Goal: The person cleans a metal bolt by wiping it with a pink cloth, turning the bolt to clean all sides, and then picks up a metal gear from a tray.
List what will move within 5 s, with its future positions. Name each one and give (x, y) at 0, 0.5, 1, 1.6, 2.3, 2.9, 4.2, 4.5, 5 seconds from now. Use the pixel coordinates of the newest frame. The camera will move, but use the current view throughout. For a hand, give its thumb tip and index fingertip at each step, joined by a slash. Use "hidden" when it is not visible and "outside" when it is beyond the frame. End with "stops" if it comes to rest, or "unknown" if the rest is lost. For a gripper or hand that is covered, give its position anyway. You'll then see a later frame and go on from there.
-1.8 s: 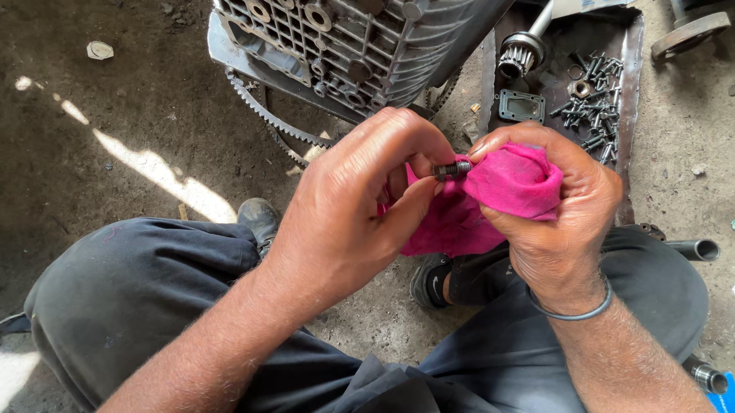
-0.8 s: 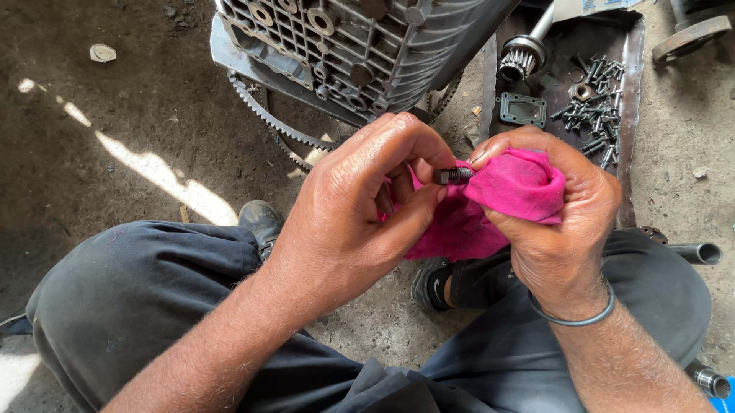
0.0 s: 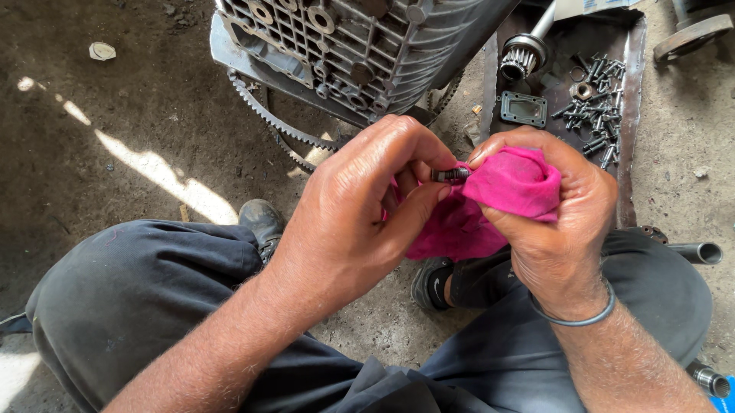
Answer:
pink cloth: (489, 202) (488, 195) (491, 185) (474, 207) (465, 217) (470, 210) (486, 201) (490, 198) (499, 198)
hex bolt with washer: (451, 174) (454, 173) (444, 159) (439, 180) (440, 175) (441, 177) (455, 180) (456, 185) (460, 183)
left hand: (441, 193)/(440, 164) (435, 187)/(435, 165) (427, 172)/(423, 150) (428, 190)/(438, 171) (435, 188)/(440, 163) (449, 188)/(419, 178) (452, 191)/(429, 160) (445, 181)/(426, 196) (457, 200)/(446, 170)
right hand: (482, 207)/(490, 158) (522, 153)/(514, 134) (517, 172)/(499, 140) (463, 209)/(461, 164) (464, 201)/(455, 177) (452, 215)/(461, 179) (475, 198)/(479, 165) (470, 208)/(484, 171) (476, 208)/(489, 169)

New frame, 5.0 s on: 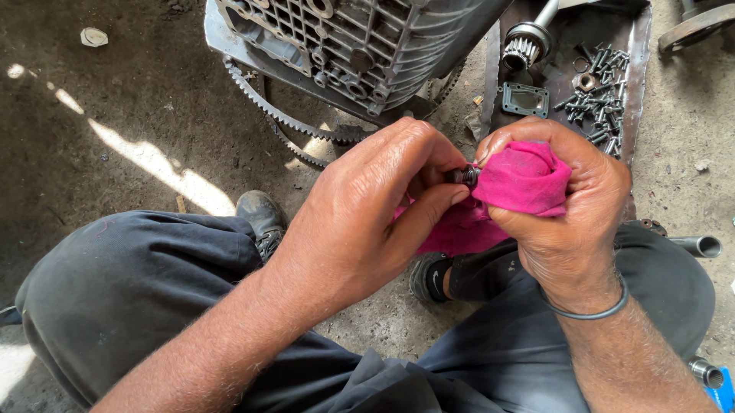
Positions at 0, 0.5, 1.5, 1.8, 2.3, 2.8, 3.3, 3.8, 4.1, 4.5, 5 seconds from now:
left hand: (463, 193)/(452, 162) (457, 198)/(448, 146) (469, 199)/(453, 177) (455, 203)/(458, 173) (461, 169)/(442, 208) (473, 199)/(447, 186) (453, 200)/(457, 169) (462, 165)/(438, 197) (464, 186)/(443, 189) (471, 197)/(455, 174) (472, 193)/(460, 161)
right hand: (480, 202)/(496, 161) (486, 199)/(505, 153) (489, 204)/(511, 164) (487, 206)/(508, 165) (477, 209)/(507, 160) (485, 207)/(509, 164) (487, 207)/(505, 168) (480, 205)/(505, 157) (485, 204)/(505, 163) (485, 207)/(505, 163) (493, 208)/(511, 165)

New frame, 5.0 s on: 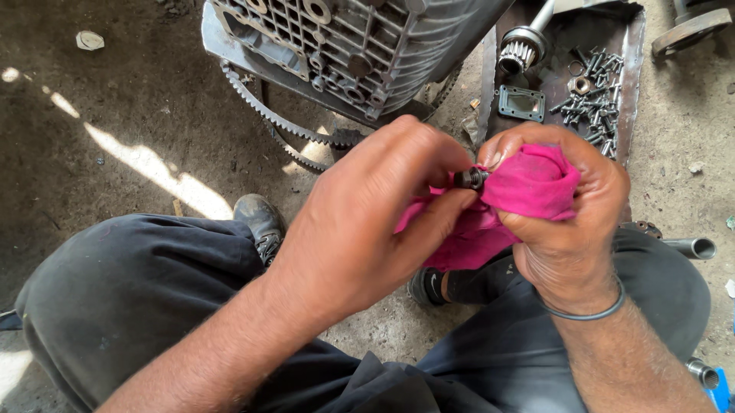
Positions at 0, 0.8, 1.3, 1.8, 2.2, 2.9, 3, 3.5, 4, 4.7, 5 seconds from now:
pink cloth: (511, 198) (510, 205) (518, 209) (527, 209) (529, 213) (530, 209) (519, 203) (528, 207) (524, 206) (520, 199) (515, 194)
hex bolt with washer: (473, 178) (484, 182) (490, 184) (491, 182) (504, 188) (498, 185) (493, 182) (499, 184) (497, 172) (494, 169) (487, 170)
left hand: (469, 198)/(457, 166) (456, 219)/(465, 185) (479, 175)/(457, 211) (494, 208)/(481, 154) (497, 193)/(474, 197) (498, 195)/(464, 188) (486, 201)/(478, 169) (498, 194)/(462, 194) (480, 182)/(465, 215) (482, 172)/(458, 191) (494, 192)/(476, 157)
right hand: (490, 212)/(507, 169) (500, 216)/(506, 170) (487, 216)/(513, 175) (515, 214)/(524, 170) (503, 215)/(524, 177) (505, 210)/(519, 169) (519, 214)/(514, 165) (510, 211)/(521, 175) (500, 209)/(519, 171) (496, 198)/(515, 159) (503, 195)/(520, 148)

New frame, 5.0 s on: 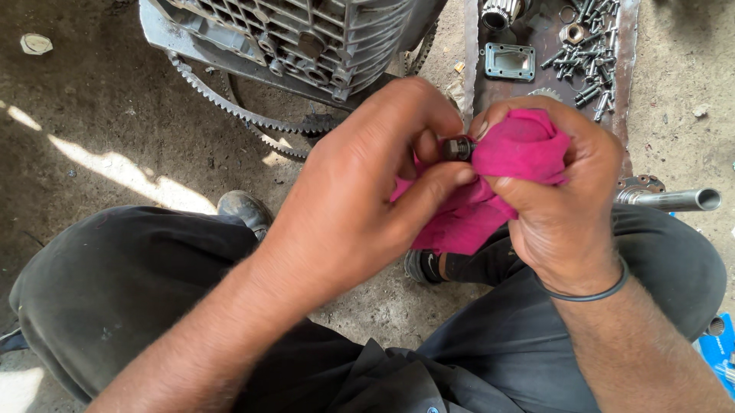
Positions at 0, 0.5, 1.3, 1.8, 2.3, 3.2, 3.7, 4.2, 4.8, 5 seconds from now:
pink cloth: (496, 172) (500, 171) (500, 171) (492, 174) (496, 169) (495, 154) (455, 145) (428, 175) (379, 133) (301, 129)
hex bolt with washer: (461, 149) (461, 150) (471, 148) (460, 152) (460, 152) (461, 128) (463, 146) (458, 130) (475, 42) hidden
left hand: (465, 173)/(443, 136) (467, 166)/(437, 151) (467, 158)/(439, 167) (447, 131)/(436, 176) (453, 174)/(458, 137) (447, 142)/(442, 115) (450, 161)/(445, 143) (439, 137)/(430, 147) (358, 95)/(360, 102) (256, 96)/(255, 94)
right hand: (484, 174)/(497, 122) (481, 180)/(496, 125) (484, 179)/(498, 129) (477, 178)/(495, 130) (496, 165)/(497, 131) (527, 131)/(515, 107) (516, 125)/(489, 63) (484, 146)/(490, 119) (539, 42)/(535, 39) outside

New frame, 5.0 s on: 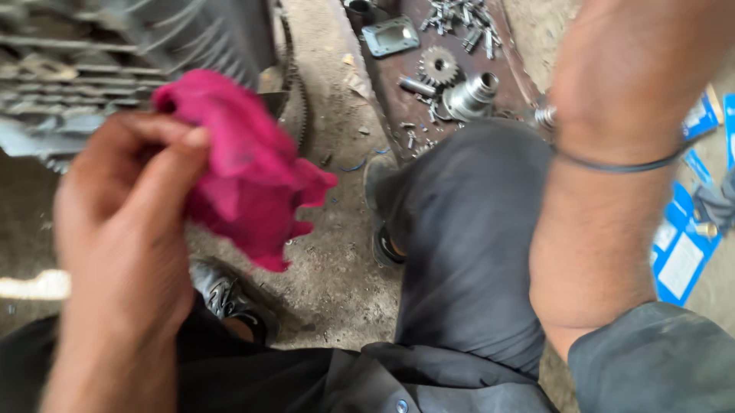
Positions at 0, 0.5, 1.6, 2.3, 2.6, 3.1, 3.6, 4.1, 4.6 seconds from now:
pink cloth: (239, 166) (90, 266) (82, 348) (159, 338) (150, 345) (223, 176) (330, 171) (327, 199) (356, 211)
dark hex bolt: hidden (399, 71) (399, 71) (427, 62) (422, 76) (457, 106) (369, 169) hidden hidden
left hand: (190, 144)/(190, 142) (15, 253)/(27, 257) (1, 284)/(26, 278) (15, 274)/(46, 261) (34, 247)/(64, 233) (115, 131)/(150, 128) (275, 77)/(311, 90) (292, 119)/(308, 128) (363, 159)/(368, 148)
right hand: outside (422, 138)/(422, 132) (408, 109)/(405, 110) (434, 71)/(442, 73) (430, 80)/(435, 81) (486, 100)/(494, 90) (477, 145)/(484, 118) (439, 163)/(446, 144) (413, 176)/(417, 153)

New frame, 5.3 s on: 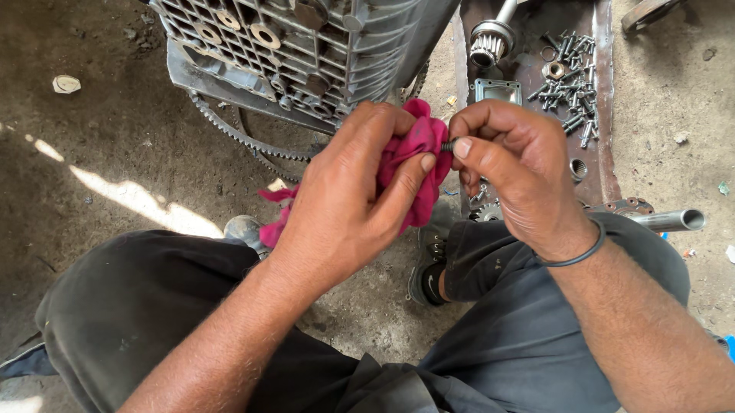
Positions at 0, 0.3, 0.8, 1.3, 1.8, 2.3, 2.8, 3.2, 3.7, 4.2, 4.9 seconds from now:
pink cloth: (411, 166) (419, 167) (421, 184) (403, 199) (409, 193) (403, 194) (379, 185) (394, 161) (398, 158) (397, 168) (336, 175)
dark hex bolt: (448, 146) (443, 149) (431, 149) (429, 144) (429, 147) (426, 139) (450, 128) (442, 132) (437, 136) (456, 147) hidden
left hand: (430, 159)/(412, 133) (424, 154)/(413, 130) (417, 152)/(406, 143) (400, 133)/(397, 150) (404, 137)/(394, 152) (397, 134)/(393, 153) (366, 109)/(380, 135) (376, 113)/(385, 117) (378, 124)/(399, 113) (373, 125)/(401, 136) (273, 76)/(319, 115)
right hand: (464, 143)/(452, 146) (461, 134)/(453, 161) (442, 141)/(433, 148) (426, 156)/(440, 127) (445, 136)/(444, 165) (429, 152)/(427, 133) (458, 131)/(459, 108) (449, 140)/(453, 111) (454, 141)/(449, 132) (482, 128)/(467, 147) (411, 213)/(419, 205)

